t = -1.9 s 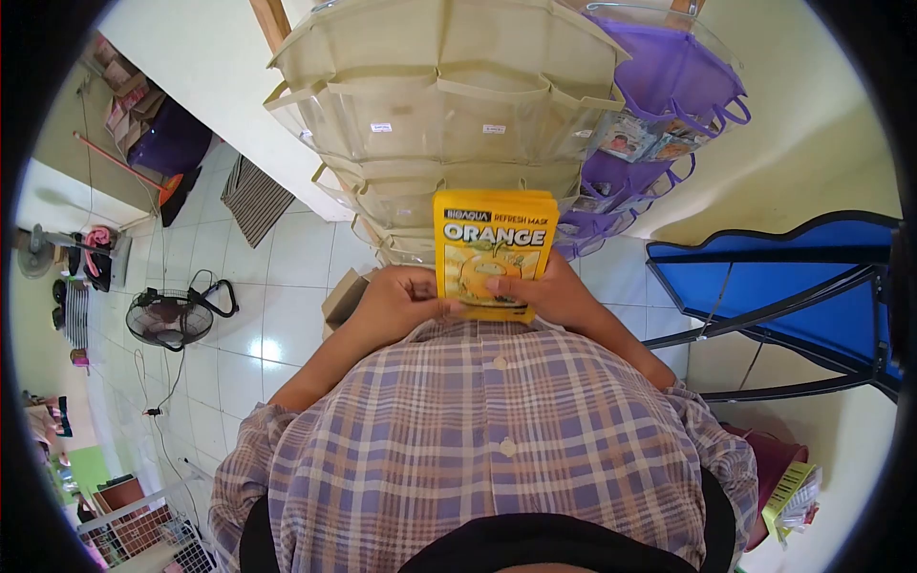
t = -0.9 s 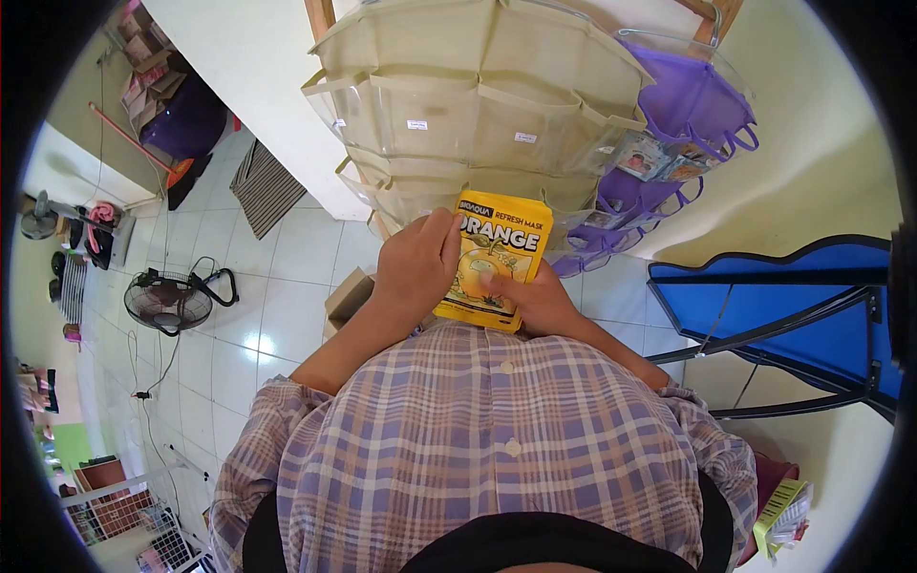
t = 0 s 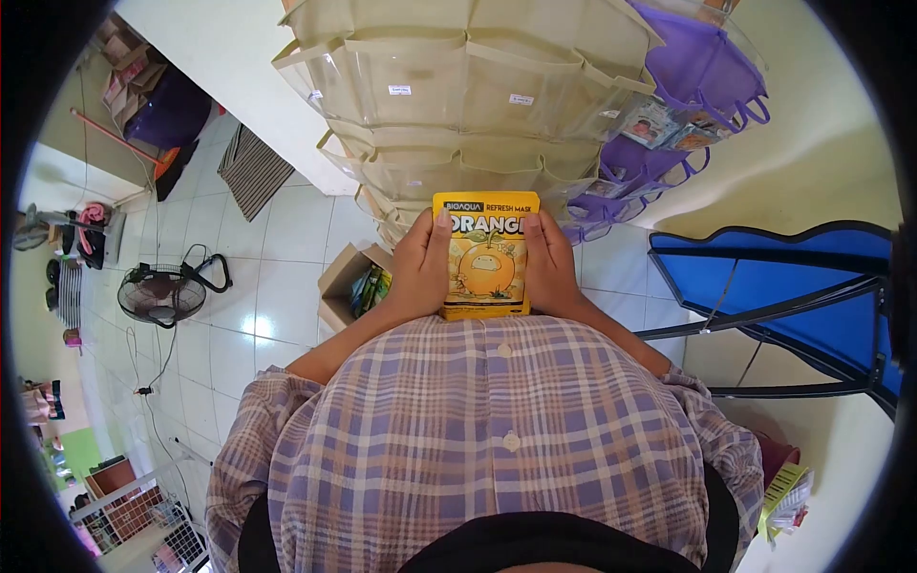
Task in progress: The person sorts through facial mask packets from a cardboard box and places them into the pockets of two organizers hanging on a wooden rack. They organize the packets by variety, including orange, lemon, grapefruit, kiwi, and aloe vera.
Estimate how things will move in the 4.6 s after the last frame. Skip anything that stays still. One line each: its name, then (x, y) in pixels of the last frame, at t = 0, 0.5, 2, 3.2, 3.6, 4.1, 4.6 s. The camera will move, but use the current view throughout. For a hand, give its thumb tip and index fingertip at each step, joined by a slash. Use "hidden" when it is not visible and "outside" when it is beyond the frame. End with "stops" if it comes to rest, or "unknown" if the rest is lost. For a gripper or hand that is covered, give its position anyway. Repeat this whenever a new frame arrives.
left hand: (443, 214)/(459, 230) (457, 211)/(468, 230) (454, 217)/(478, 239) (442, 218)/(464, 227) (458, 217)/(451, 232) (464, 221)/(452, 232) (461, 221)/(458, 205)
right hand: (527, 216)/(507, 224) (541, 194)/(517, 194) (529, 224)/(502, 233) (513, 234)/(502, 243) (502, 233)/(506, 226) (522, 215)/(502, 213) (512, 218)/(526, 183)

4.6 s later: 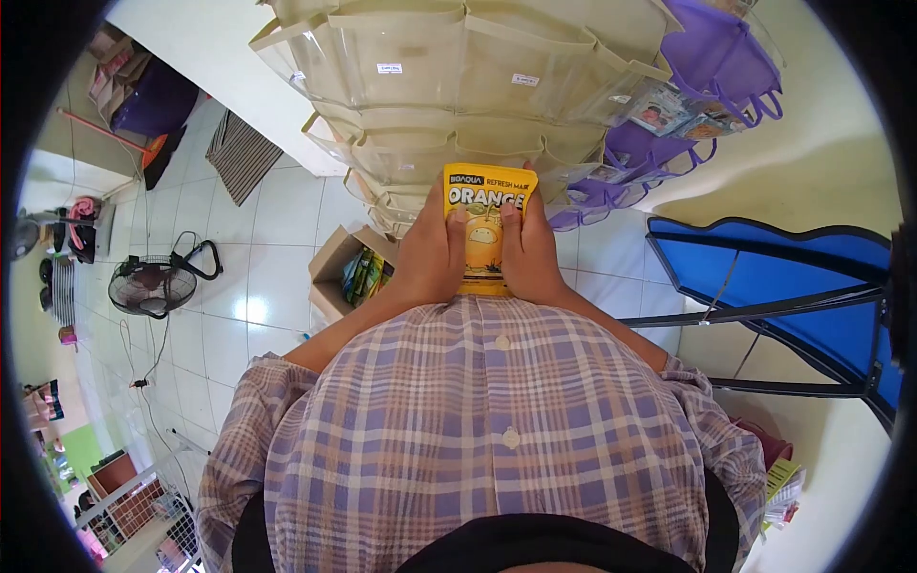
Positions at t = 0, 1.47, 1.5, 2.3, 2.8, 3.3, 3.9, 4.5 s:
stack of orange facial mask packets: (486, 233) (485, 181) (484, 179) outside outside outside outside outside
left hand: (458, 208)/(455, 189) (451, 172)/(430, 114) (449, 171)/(428, 114) outside outside outside outside outside
right hand: (511, 205)/(526, 168) (465, 180)/(514, 119) (464, 180)/(511, 119) outside outside outside outside outside

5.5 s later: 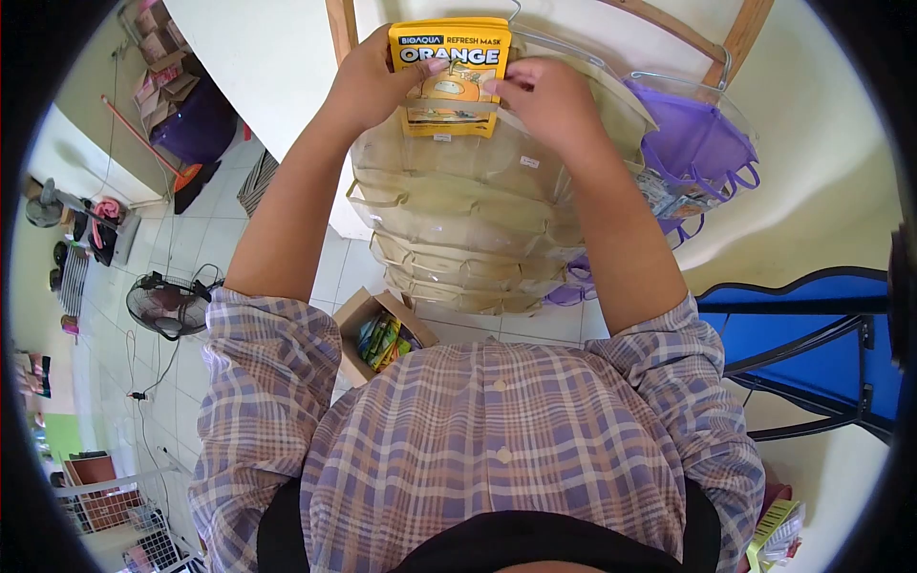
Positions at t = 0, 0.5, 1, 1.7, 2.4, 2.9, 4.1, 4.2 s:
stack of orange facial mask packets: (450, 82) (447, 97) (450, 119) (456, 132) (472, 137) stops
stack of yellow lemon facial mask packets: (384, 341) (384, 341) (384, 341) (384, 341) (384, 341) (384, 341) (417, 331) (418, 325)
left hand: (444, 61)/(415, 45) (414, 34)/(414, 41) (411, 69)/(406, 62) (413, 87)/(423, 72) (323, 281)/(315, 284) (391, 393)/(392, 391) (408, 337)/(404, 319) (406, 335)/(403, 319)
right hand: (485, 86)/(495, 82) (488, 82)/(494, 83) (490, 84)/(495, 82) (498, 83)/(497, 78) (493, 155)/(489, 135) (459, 383)/(448, 382) (453, 379)/(459, 358) (443, 360)/(456, 341)

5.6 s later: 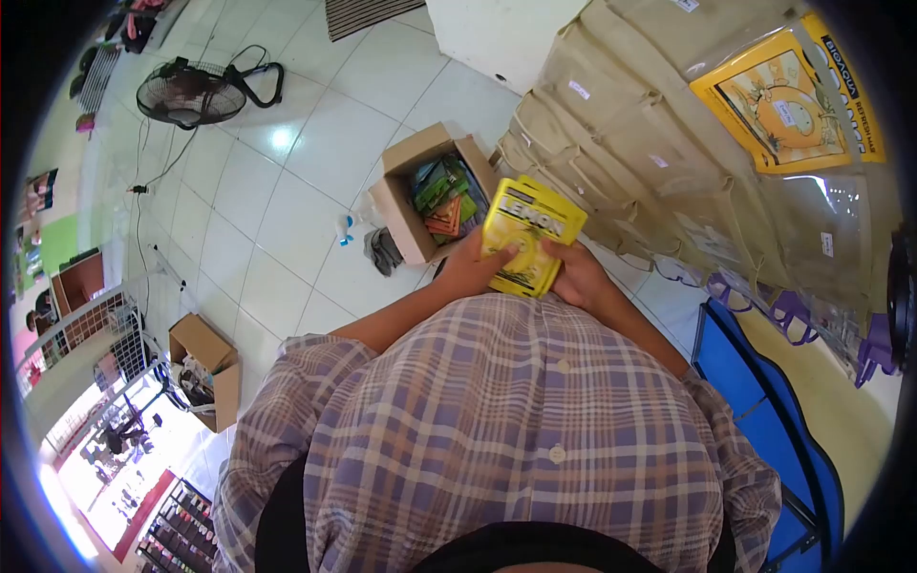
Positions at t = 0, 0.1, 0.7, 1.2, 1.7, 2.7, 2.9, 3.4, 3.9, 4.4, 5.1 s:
stack of yellow lemon facial mask packets: (529, 238) (536, 247) (603, 220) (678, 265) (719, 276) (690, 336) (694, 331) (680, 325) (679, 322) (671, 311) (683, 295)
left hand: (516, 248)/(511, 231) (524, 256)/(524, 236) (495, 196)/(501, 180) (616, 231)/(607, 189) (631, 210)/(623, 205) (695, 211)/(699, 215) (697, 211)/(700, 206) (638, 205)/(659, 193) (650, 203)/(661, 204) (637, 202)/(612, 212) (613, 216)/(594, 222)
right hand: (542, 238)/(526, 221) (544, 259)/(534, 233) (592, 235)/(583, 211) (633, 246)/(628, 221) (658, 251)/(658, 217) (634, 287)/(618, 248) (670, 274)/(649, 234) (674, 262)/(676, 226) (688, 250)/(681, 221) (664, 245)/(643, 231) (643, 254)/(631, 241)

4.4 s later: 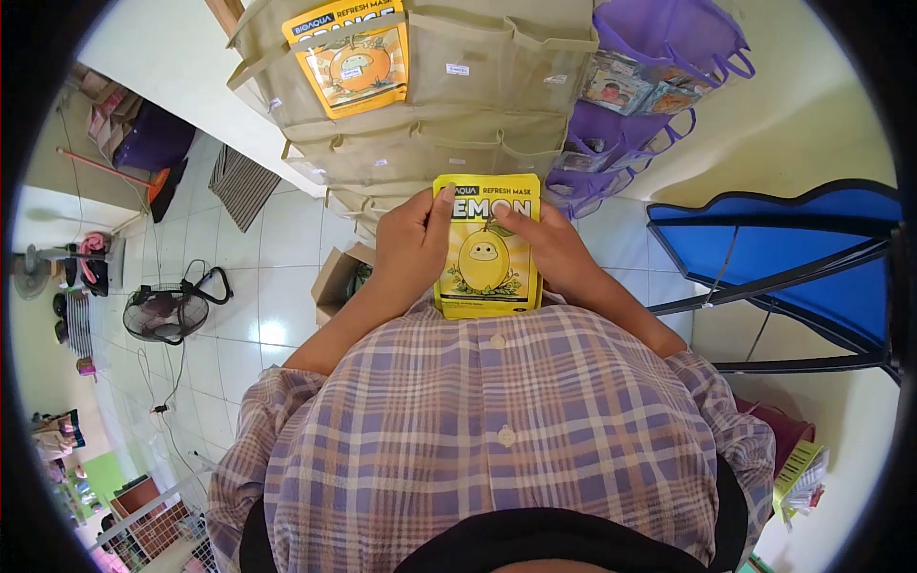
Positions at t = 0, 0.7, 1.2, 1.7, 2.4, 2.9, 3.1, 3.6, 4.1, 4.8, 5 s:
stack of yellow lemon facial mask packets: (487, 248) (497, 225) (515, 200) (509, 197) (527, 212) (514, 226) (508, 239) (504, 238) (499, 234) (497, 240) (496, 243)
left hand: (447, 191)/(446, 216) (449, 219)/(445, 236) (463, 240)/(454, 246) (457, 221)/(469, 233) (482, 244)/(466, 253) (476, 265)/(463, 271) (475, 283)/(460, 280) (454, 232)/(466, 241) (458, 207)/(452, 224) (453, 212)/(458, 228) (453, 215)/(451, 232)
right hand: (502, 202)/(485, 208) (499, 226)/(491, 224) (524, 202)/(513, 192) (517, 205)/(504, 194) (602, 179)/(498, 147) (547, 174)/(503, 177) (541, 191)/(506, 202) (530, 190)/(511, 202) (534, 186)/(507, 196) (559, 187)/(503, 192) (540, 206)/(504, 215)

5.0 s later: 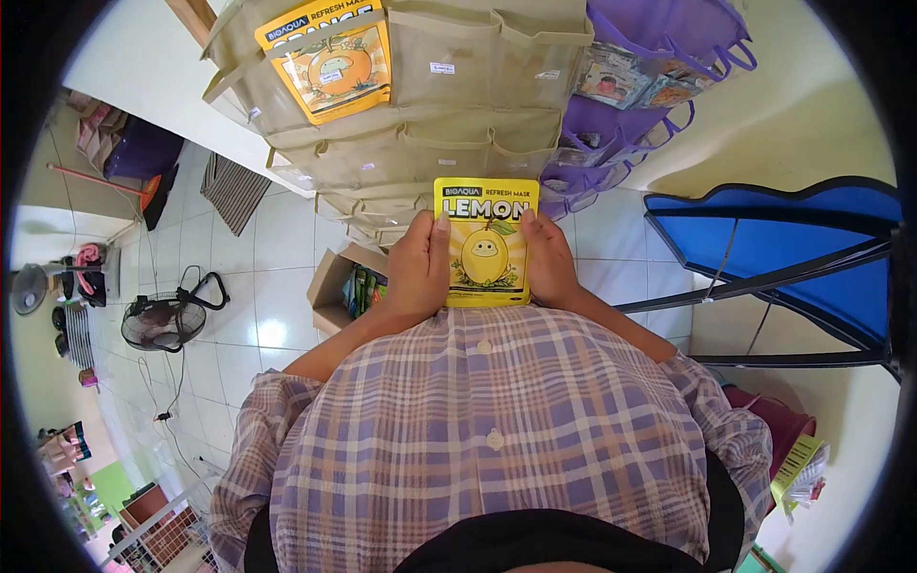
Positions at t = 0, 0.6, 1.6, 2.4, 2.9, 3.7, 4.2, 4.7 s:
stack of yellow lemon facial mask packets: (486, 245) (471, 240) outside outside outside (445, 2) (444, 19) (434, 32)
left hand: (442, 219)/(440, 235) (436, 245)/(427, 242) outside (387, 4)/outside outside outside outside (393, 4)/outside
right hand: (528, 208)/(493, 217) (497, 240)/(503, 227) outside (476, 17)/outside outside outside outside outside

